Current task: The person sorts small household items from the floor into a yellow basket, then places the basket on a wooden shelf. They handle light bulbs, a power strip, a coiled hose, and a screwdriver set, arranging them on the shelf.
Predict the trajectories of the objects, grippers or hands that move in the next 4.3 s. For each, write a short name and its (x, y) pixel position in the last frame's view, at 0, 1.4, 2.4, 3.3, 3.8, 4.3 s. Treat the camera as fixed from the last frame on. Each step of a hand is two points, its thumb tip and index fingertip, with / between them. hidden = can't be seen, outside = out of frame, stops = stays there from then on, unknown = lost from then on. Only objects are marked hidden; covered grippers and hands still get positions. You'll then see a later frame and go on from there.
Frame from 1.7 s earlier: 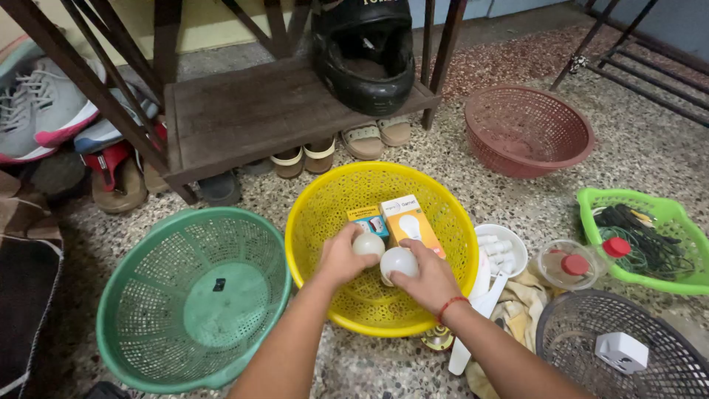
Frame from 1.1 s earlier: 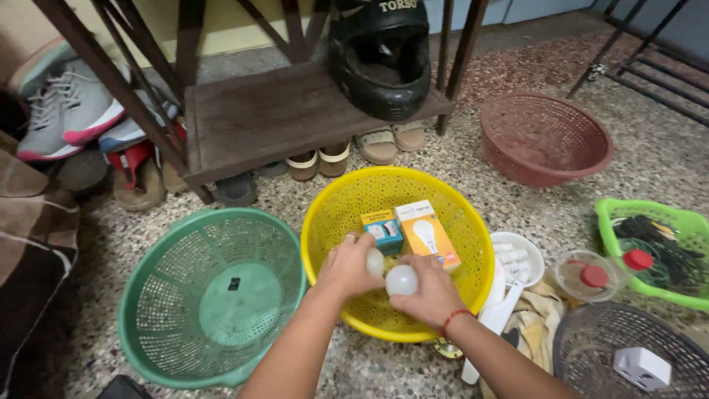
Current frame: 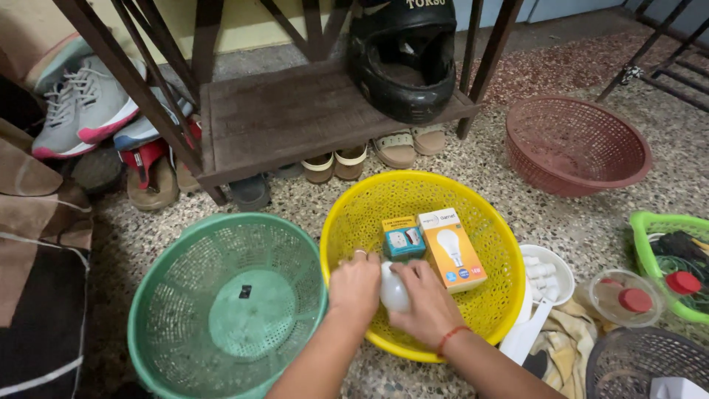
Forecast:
white light bulb: (393, 288) (425, 303) (412, 291) stops
cream multi-socket adapter: hidden hidden outside outside (558, 337) (487, 311)
left hand: (368, 275)/(368, 265) (399, 323)/(397, 280) outside outside (568, 345)/(561, 329) (486, 311)/(481, 295)
right hand: (395, 313)/(394, 269) (452, 332)/(436, 280) outside outside (588, 360)/(584, 327) (509, 319)/(504, 299)

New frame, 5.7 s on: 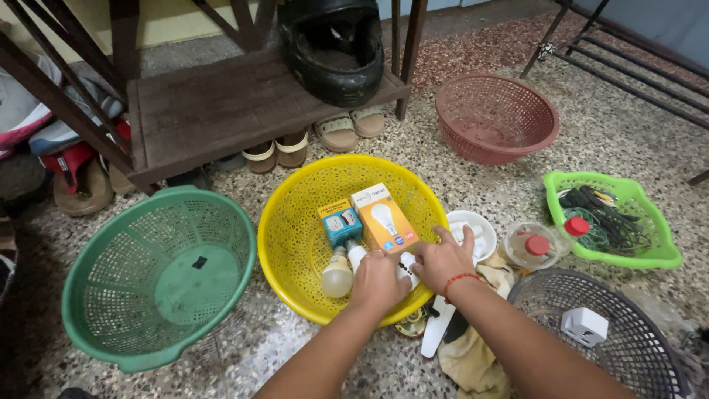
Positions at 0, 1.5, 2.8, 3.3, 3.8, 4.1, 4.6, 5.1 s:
white light bulb: (358, 257) (362, 277) (367, 273) stops
cream multi-socket adapter: (408, 267) (390, 280) (410, 263) (361, 248) (304, 234) (306, 233) (308, 232) (301, 238)
left hand: (407, 282)/(398, 259) (358, 265)/(336, 254) (378, 308)/(339, 246) (340, 291)/(311, 231) (282, 242)/(287, 235) (285, 247)/(288, 240) (309, 261)/(311, 254) (421, 293)/(421, 291)
right hand: (415, 266)/(419, 259) (397, 281)/(395, 257) (412, 271)/(405, 245) (366, 258)/(354, 236) (311, 241)/(300, 219) (314, 237)/(304, 219) (331, 237)/(322, 208) (434, 259)/(432, 249)

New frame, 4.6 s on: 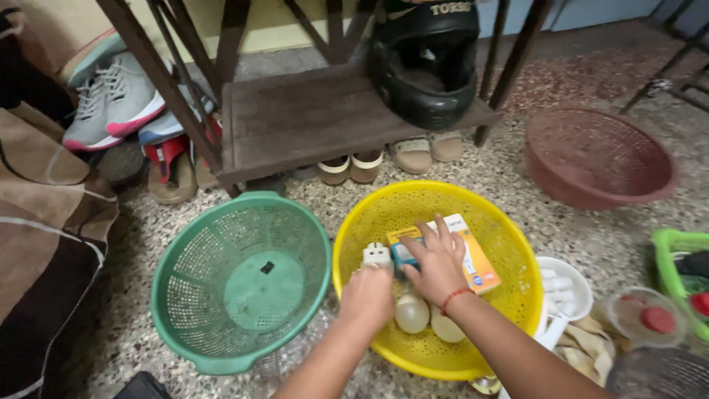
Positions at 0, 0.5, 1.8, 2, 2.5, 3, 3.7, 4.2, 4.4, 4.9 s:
white travel adapter: outside outside (590, 377) (546, 343) (387, 280) (381, 291) (382, 290) (373, 290) stops
left hand: (381, 293)/(382, 286) (511, 357)/(509, 353) outside/(581, 341) (546, 370)/(545, 324) (379, 291)/(380, 268) (374, 292)/(381, 277) (371, 287)/(371, 280) (409, 299)/(409, 287) (481, 336)/(483, 319) outside
right hand: (405, 271)/(400, 239) (529, 320)/(526, 307) (599, 390)/(611, 360) (562, 362)/(571, 335) (430, 335)/(412, 318) (405, 327)/(395, 320) (403, 329)/(394, 318) (440, 335)/(431, 319) (513, 368)/(507, 349) outside

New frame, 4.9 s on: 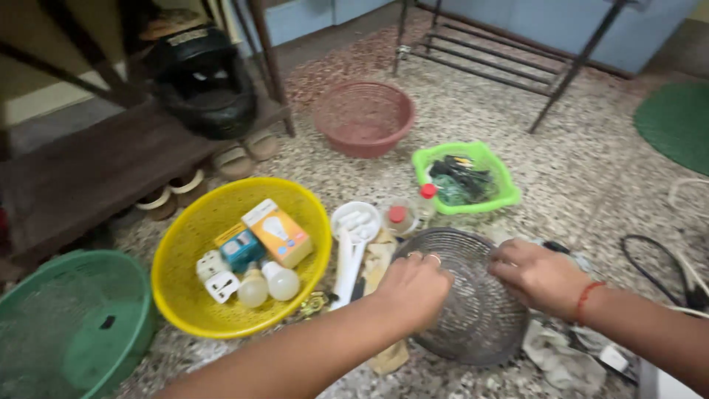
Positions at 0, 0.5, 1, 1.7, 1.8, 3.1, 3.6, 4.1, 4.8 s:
dark grey plastic basket: (460, 297) (455, 294) (513, 263) (605, 206) (602, 208) (603, 201) stops
large round steel padlock: (565, 267) (565, 267) (565, 267) (565, 267) (565, 267) (565, 267) (565, 267) (564, 264) (559, 284)
small clear packet with white item: hidden (569, 275) (569, 275) (569, 275) (569, 275) (569, 275) (569, 275) (569, 275) (536, 272)
left hand: (426, 302)/(436, 284) (502, 363)/(498, 340) (528, 343)/(532, 321) (536, 342)/(545, 320) (537, 342)/(547, 319) (546, 330)/(536, 316) (502, 321)/(511, 292) (495, 326)/(512, 298) (505, 332)/(514, 301)
right hand: (506, 285)/(488, 270) (600, 319)/(595, 308) (568, 291)/(564, 297) (614, 241)/(605, 246) (608, 239)/(601, 246) (575, 331)/(578, 329) (534, 340)/(519, 314) (572, 297)/(552, 282) (537, 331)/(538, 315)

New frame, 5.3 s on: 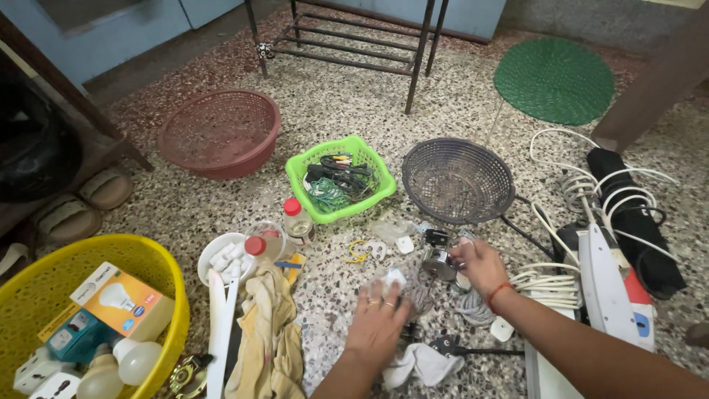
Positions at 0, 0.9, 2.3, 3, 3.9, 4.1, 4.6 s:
large round steel padlock: (440, 264) (403, 297) stops
small clear packet with white item: (392, 280) hidden hidden (335, 328) stops
small white plug: (404, 244) (404, 244) (396, 253) hidden hidden (333, 267) (319, 258)
small black adapter: (436, 237) (436, 237) (432, 229) (385, 257) (359, 265) (361, 265) (366, 251)
yellow ring: (358, 252) (358, 252) (358, 252) (304, 269) hidden hidden hidden
left hand: (393, 334)/(405, 298) (384, 278)/(391, 255) (387, 278)/(400, 265) (343, 292)/(354, 277) (330, 293)/(337, 273) (336, 286)/(336, 268) (334, 268)/(330, 259)
right hand: (464, 240)/(457, 250) (440, 270)/(440, 271) (425, 254)/(422, 228) (389, 279)/(383, 255) (371, 280)/(368, 270) (369, 280)/(370, 270) (366, 263)/(366, 258)

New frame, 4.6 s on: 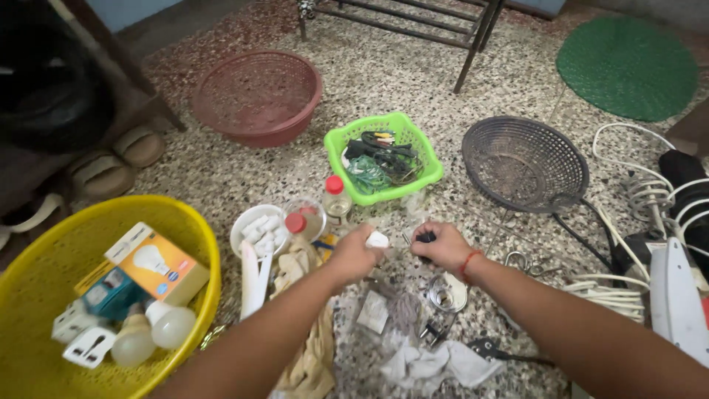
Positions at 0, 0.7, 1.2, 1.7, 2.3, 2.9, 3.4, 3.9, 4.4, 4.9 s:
small white plug: (377, 239) (334, 324) (336, 341) outside outside hidden hidden hidden hidden hidden
small black adapter: (425, 237) (440, 308) (444, 316) (311, 347) (253, 396) outside outside (260, 392) (272, 387) (264, 396)
black two-pin plug: (433, 330) (432, 330) (440, 335) (301, 380) outside outside outside outside outside outside
left hand: (381, 251)/(376, 240) (339, 338)/(336, 321) (341, 357)/(341, 336) outside/(243, 393) outside outside outside outside/(222, 390) outside/(221, 393) outside/(222, 383)
right hand: (413, 249)/(413, 243) (436, 326)/(432, 322) (438, 331)/(434, 326) (301, 379)/(296, 371) outside outside outside/(272, 396) (267, 392)/(267, 379) (273, 374)/(265, 366) outside

